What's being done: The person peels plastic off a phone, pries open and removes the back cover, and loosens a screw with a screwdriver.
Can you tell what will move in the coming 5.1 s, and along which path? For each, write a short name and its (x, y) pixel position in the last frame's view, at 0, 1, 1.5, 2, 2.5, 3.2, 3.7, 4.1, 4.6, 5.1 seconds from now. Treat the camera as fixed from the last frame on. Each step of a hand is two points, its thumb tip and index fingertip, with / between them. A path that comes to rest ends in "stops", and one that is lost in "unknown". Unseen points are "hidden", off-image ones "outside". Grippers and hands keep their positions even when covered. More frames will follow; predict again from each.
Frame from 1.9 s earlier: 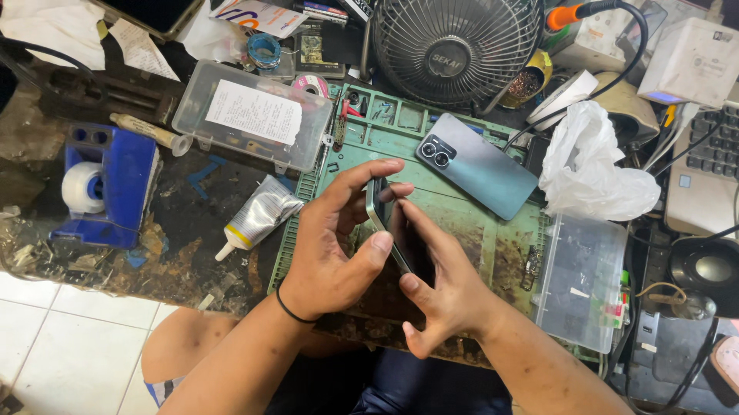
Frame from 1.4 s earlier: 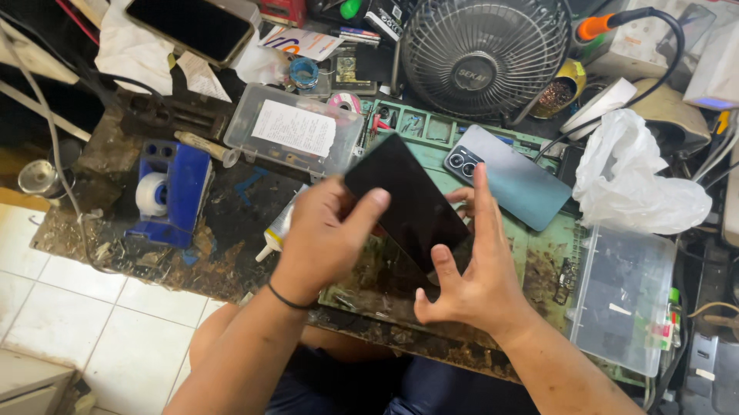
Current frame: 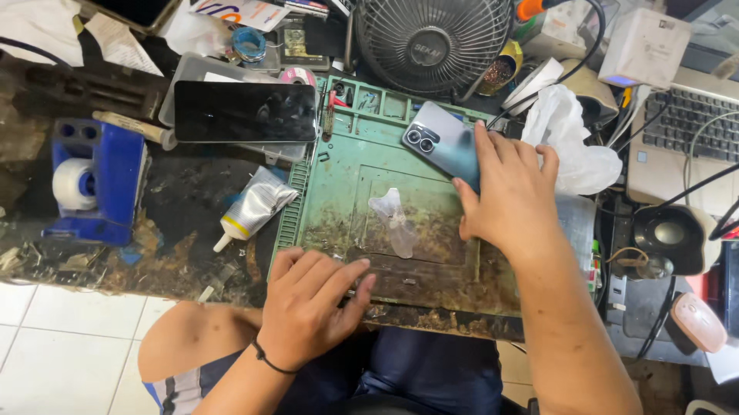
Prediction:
teal dual-camera phone: (462, 151) (429, 176) (431, 195) (430, 181) (444, 168) (440, 166) (446, 171) (448, 154) stops
left hand: (372, 273)/(366, 267) (375, 257)/(379, 251) (458, 164)/(460, 118) (437, 154)/(430, 130) (440, 168)/(441, 148) (440, 158)/(439, 150) (454, 174)/(445, 140) (436, 157)/(433, 132) (424, 148)/(427, 140) (424, 148)/(429, 133)
right hand: (457, 193)/(482, 126) (480, 172)/(396, 176) (462, 209)/(383, 211) (448, 279)/(442, 192) (406, 278)/(454, 196) (390, 267)/(438, 161) (406, 277)/(450, 191) (411, 220)/(458, 134) (411, 215)/(460, 134) (416, 218)/(454, 131)

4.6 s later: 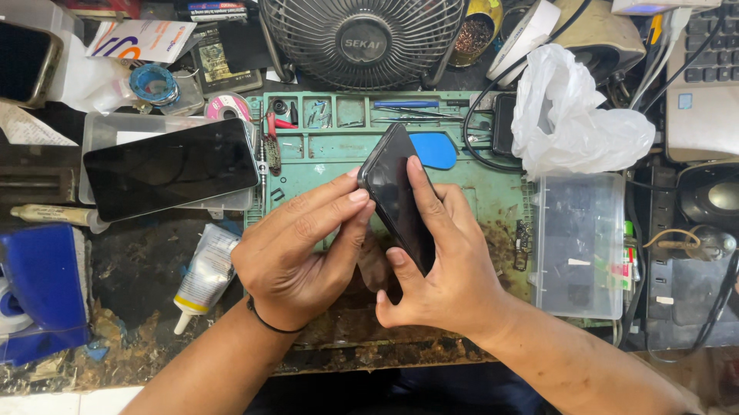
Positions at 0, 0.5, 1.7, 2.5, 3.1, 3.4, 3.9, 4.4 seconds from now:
teal dual-camera phone: (400, 196) (400, 196) (385, 211) (381, 212) (382, 209) (398, 194) (385, 215) (380, 249)
left hand: (363, 202)/(361, 197) (365, 199)/(364, 183) (354, 218)/(346, 229) (348, 213)/(344, 229) (351, 213)/(346, 227) (369, 211)/(369, 214) (361, 217)/(357, 223) (358, 225)/(354, 234)
right hand: (375, 270)/(417, 161) (381, 273)/(411, 153) (386, 286)/(392, 174) (385, 286)/(390, 172) (383, 288)/(392, 170) (389, 260)/(418, 158) (382, 300)/(381, 183) (403, 307)/(355, 266)

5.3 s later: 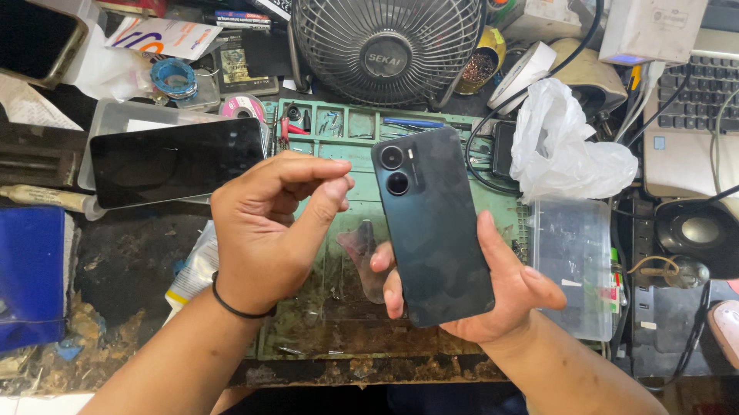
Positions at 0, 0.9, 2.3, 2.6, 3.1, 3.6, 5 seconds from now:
teal dual-camera phone: (433, 226) (438, 215) (440, 204) (440, 211) (459, 207) (458, 205) (415, 265)
left hand: (342, 181)/(345, 174) (367, 181)/(361, 189) (412, 239)/(407, 227) (410, 241)/(408, 228) (430, 314)/(422, 242) (432, 309)/(441, 262) (390, 250)/(371, 178)
right hand: (489, 212)/(396, 206) (491, 202)/(402, 196) (506, 213)/(436, 189) (489, 203)/(424, 189) (476, 234)/(423, 238) (441, 271)/(480, 207) (416, 330)/(389, 310)

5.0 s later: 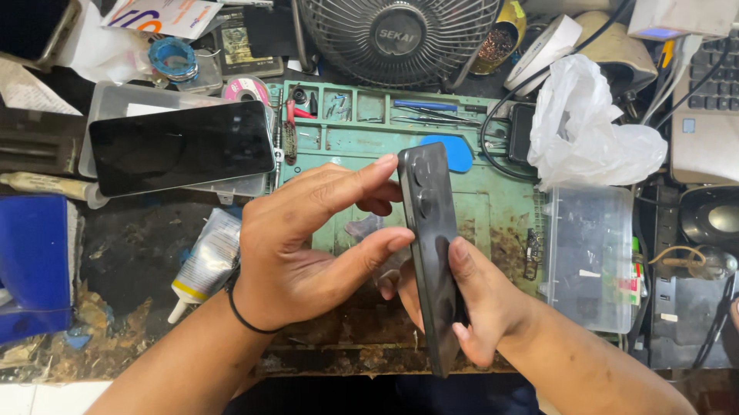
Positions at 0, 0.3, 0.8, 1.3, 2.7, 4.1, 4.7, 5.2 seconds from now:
teal dual-camera phone: (432, 254) (430, 256) (443, 234) (430, 235) (419, 229) (411, 234) (417, 229) (424, 229)
left hand: (409, 239)/(390, 162) (410, 248)/(387, 165) (410, 238)/(393, 196) (395, 211)/(387, 190) (378, 199)/(377, 199) (367, 202)/(363, 202) (385, 197)/(380, 196) (386, 206)/(378, 201)
right hand: (434, 322)/(404, 300) (433, 324)/(418, 314) (444, 256)/(421, 228) (408, 272)/(408, 238) (412, 270)/(403, 202) (412, 270)/(396, 208) (411, 265)/(408, 204) (415, 258)/(417, 208)

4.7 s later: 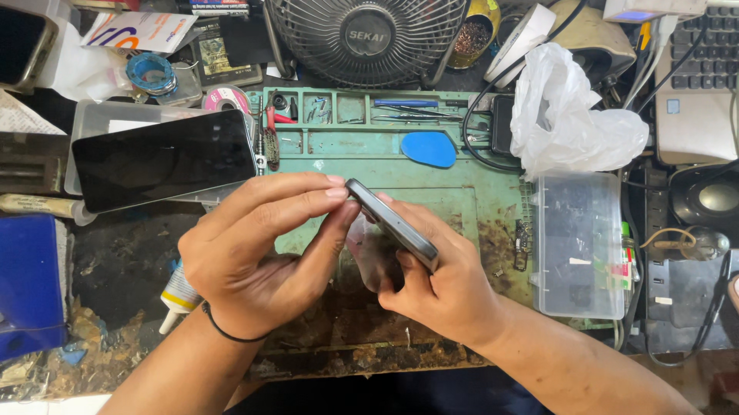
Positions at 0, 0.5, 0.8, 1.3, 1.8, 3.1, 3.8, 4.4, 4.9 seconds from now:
teal dual-camera phone: (391, 228) (398, 228) (397, 235) (472, 174) (447, 188) (406, 222) (395, 233) stops
thin curved metal pry tool: (368, 254) (368, 254) (368, 254) (371, 252) (350, 220) (325, 166) (298, 251) (302, 261) (313, 266)
left hand: (352, 198)/(343, 198) (352, 207)/(342, 203) (364, 222)/(361, 223) (362, 280)/(372, 243) (369, 222)/(371, 213) (320, 196)/(326, 146) (334, 225)/(329, 217) (333, 232)/(331, 218) (341, 235)/(339, 225)
right hand: (394, 264)/(385, 204) (398, 256)/(392, 207) (391, 257)/(391, 210) (453, 188)/(428, 171) (421, 203)/(405, 196) (390, 261)/(377, 238) (395, 274)/(396, 257) (395, 277)/(415, 264) (397, 280)/(417, 269)

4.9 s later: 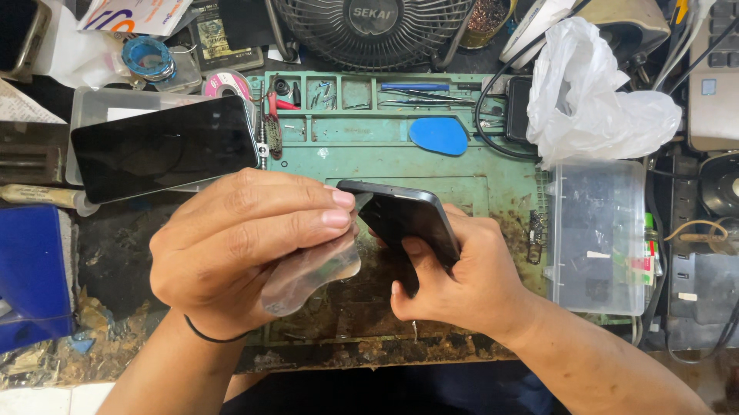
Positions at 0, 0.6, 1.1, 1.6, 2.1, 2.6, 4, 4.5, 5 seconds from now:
teal dual-camera phone: (401, 220) (414, 216) (405, 228) (403, 241) (397, 240) (392, 246) (379, 281) (378, 285) (377, 277)
thin curved metal pry tool: (312, 267) (336, 280) (284, 227) (294, 161) (313, 166) (323, 224) (381, 218) (402, 224) (436, 236)
left hand: (343, 233)/(341, 222) (358, 224)/(372, 205) (348, 207)/(355, 206) (341, 209)/(355, 213) (352, 216)/(342, 213) (368, 230)/(374, 225) (370, 247)/(376, 249) (378, 251)/(375, 261) (400, 264)/(399, 243)
right hand: (405, 274)/(426, 263) (415, 250)/(432, 251) (397, 255)/(424, 260) (391, 290)/(376, 228) (399, 282)/(378, 233) (390, 289)/(437, 279) (380, 298)/(394, 313) (374, 306)/(393, 313) (387, 314)/(362, 263)

